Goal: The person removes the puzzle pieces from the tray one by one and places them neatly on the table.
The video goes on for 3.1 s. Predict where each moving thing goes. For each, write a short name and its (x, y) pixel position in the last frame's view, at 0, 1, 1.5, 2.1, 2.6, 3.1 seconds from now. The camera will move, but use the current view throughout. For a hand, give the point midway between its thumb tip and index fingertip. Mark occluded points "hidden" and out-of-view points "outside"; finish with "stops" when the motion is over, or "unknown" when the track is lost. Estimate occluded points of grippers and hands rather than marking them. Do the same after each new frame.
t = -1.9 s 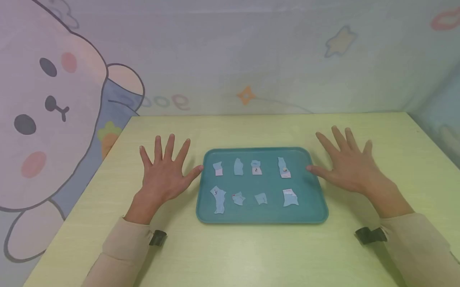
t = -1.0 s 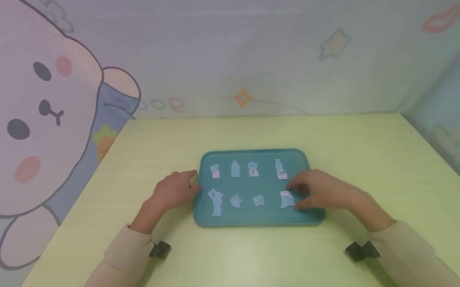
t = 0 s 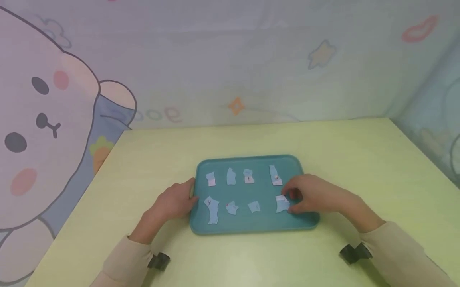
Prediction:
light blue puzzle piece with a pink edge: (282, 204) (294, 184) (298, 180) (310, 168) (312, 163) (310, 162)
right hand: (281, 200) (293, 182) (297, 178) (308, 167) (310, 162) (307, 161)

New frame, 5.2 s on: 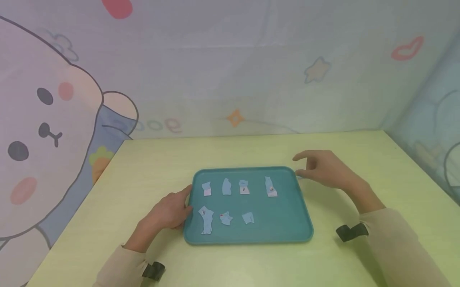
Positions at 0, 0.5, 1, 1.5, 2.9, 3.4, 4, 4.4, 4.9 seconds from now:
small squarish light blue puzzle piece: (248, 218) (248, 218) (248, 218) (248, 218) (248, 218) (249, 216) (260, 199) (265, 194) (269, 190)

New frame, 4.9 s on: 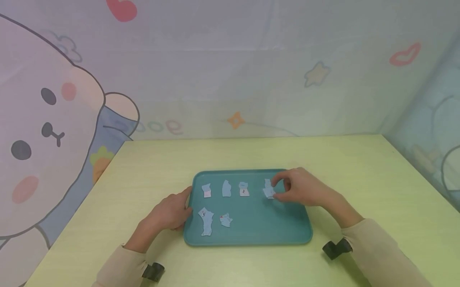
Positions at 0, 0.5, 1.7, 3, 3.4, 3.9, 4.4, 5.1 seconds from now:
small squarish light blue puzzle piece: (269, 192) (276, 186) (300, 173) (320, 172) stops
right hand: (270, 190) (278, 185) (299, 172) (316, 171) (316, 172) (317, 172) (313, 162) (294, 160)

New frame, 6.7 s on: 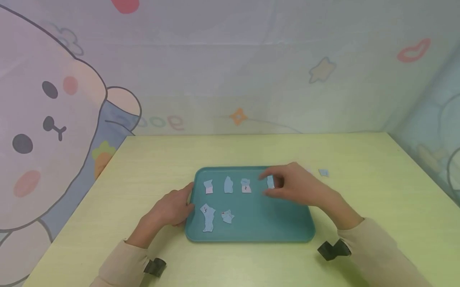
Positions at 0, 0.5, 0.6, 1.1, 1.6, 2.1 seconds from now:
right hand: (258, 186) (243, 195) (242, 197) (234, 205) (232, 210) (231, 210)

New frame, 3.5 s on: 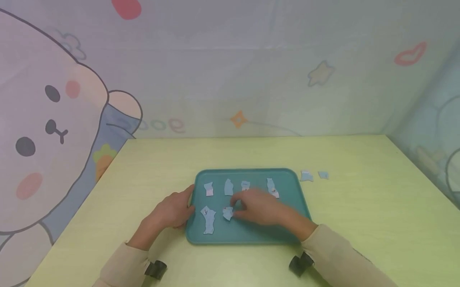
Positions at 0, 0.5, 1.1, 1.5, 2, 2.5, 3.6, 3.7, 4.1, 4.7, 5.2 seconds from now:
jagged light blue puzzle piece: (228, 213) (236, 202) (245, 189) (260, 179) (281, 165) (300, 162) (332, 167) (334, 167) (337, 169) (339, 174) (339, 174)
right hand: (231, 207) (239, 197) (249, 186) (262, 176) (282, 165) (300, 162) (327, 166) (328, 166) (333, 167) (335, 171) (335, 171)

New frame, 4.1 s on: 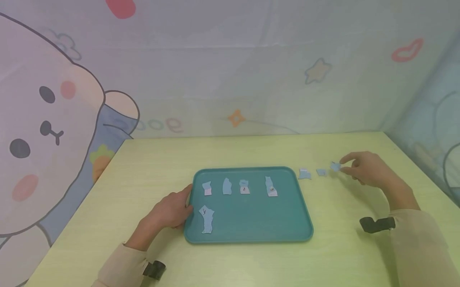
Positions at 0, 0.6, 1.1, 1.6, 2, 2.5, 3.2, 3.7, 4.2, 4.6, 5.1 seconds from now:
right hand: (331, 165) (334, 169) (333, 169) (330, 158) (318, 154) (296, 157) (269, 166) (242, 180) (226, 191) (220, 199) (215, 208)

